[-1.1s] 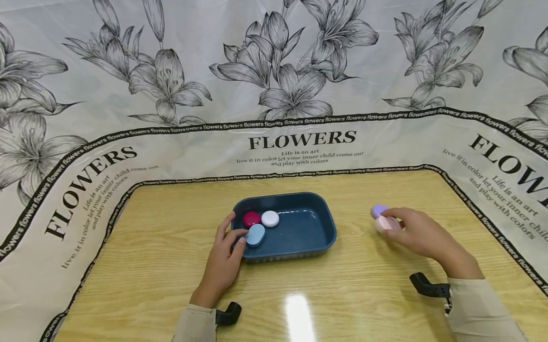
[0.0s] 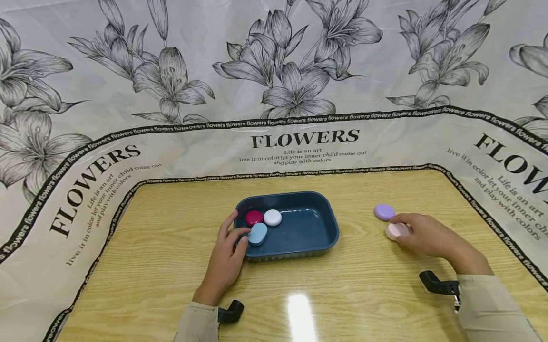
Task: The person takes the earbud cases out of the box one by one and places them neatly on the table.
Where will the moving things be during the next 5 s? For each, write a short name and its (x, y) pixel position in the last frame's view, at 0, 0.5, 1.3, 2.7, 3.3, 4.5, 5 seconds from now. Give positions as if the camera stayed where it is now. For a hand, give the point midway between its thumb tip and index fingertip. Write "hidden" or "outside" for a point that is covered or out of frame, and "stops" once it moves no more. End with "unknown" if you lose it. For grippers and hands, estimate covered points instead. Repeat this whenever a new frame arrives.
right hand: (397, 229) (397, 229) (389, 209) (318, 189) (289, 199) (276, 219) (278, 222)

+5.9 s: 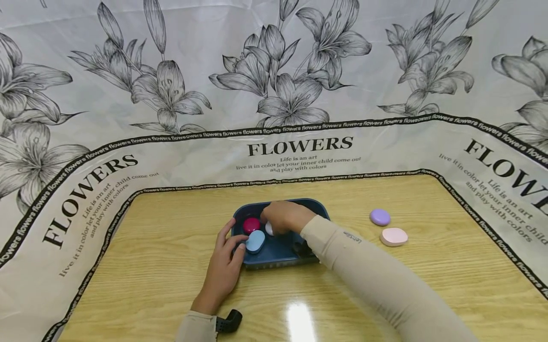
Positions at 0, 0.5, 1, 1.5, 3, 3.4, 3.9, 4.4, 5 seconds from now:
white earbud case: (270, 227) (270, 227) (269, 222) (274, 219) (308, 204) (324, 200) (333, 200) (346, 205) (351, 214)
right hand: (276, 226) (276, 226) (275, 224) (278, 221) (312, 202) (328, 199) (337, 199) (349, 202) (353, 211)

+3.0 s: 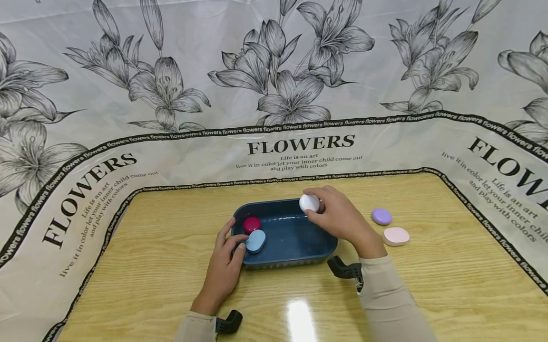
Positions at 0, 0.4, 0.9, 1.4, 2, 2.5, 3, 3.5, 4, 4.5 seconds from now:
white earbud case: (309, 203) (325, 200) (334, 200) (347, 204) (352, 214) (350, 216) stops
right hand: (313, 202) (329, 198) (338, 199) (350, 202) (355, 210) (354, 213) (354, 212) (348, 202) (319, 198) (305, 203)

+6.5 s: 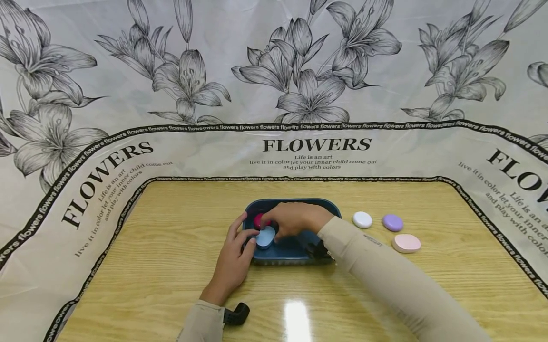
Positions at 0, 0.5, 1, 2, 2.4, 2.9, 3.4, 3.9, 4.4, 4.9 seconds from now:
light blue earbud case: (265, 237) (267, 238) (267, 239) (269, 238) (271, 232) (276, 227) (287, 223) (297, 219) (312, 219) (328, 216)
right hand: (276, 236) (277, 238) (276, 238) (275, 239) (277, 233) (282, 228) (292, 223) (303, 220) (317, 221) (334, 215)

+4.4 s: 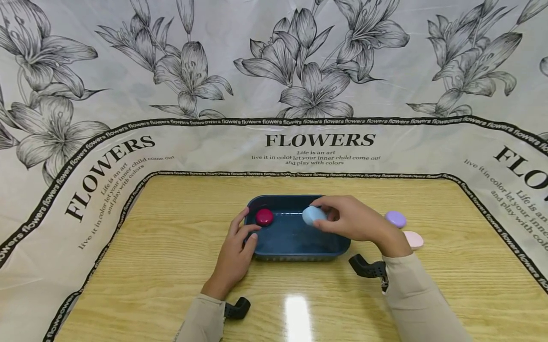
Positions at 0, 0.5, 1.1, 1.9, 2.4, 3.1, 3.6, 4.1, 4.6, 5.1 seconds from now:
light blue earbud case: (314, 216) (331, 212) (356, 212) (376, 211) (381, 213) (379, 227) (378, 231) (377, 234) stops
right hand: (319, 217) (337, 211) (362, 211) (380, 211) (385, 214) (381, 226) (380, 232) (378, 233) (381, 230) (375, 216)

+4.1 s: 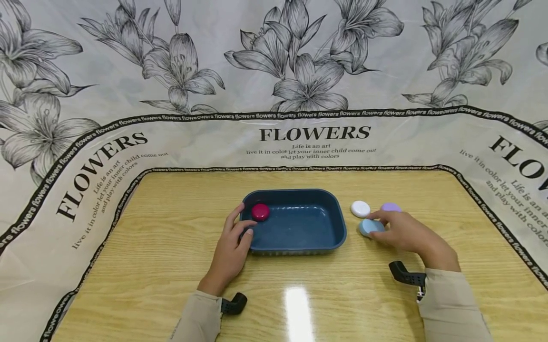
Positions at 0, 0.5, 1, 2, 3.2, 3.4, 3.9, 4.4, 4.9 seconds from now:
right hand: (374, 226) (376, 224) (371, 210) (331, 205) (308, 202) (304, 202) (297, 198) (284, 198) (276, 203)

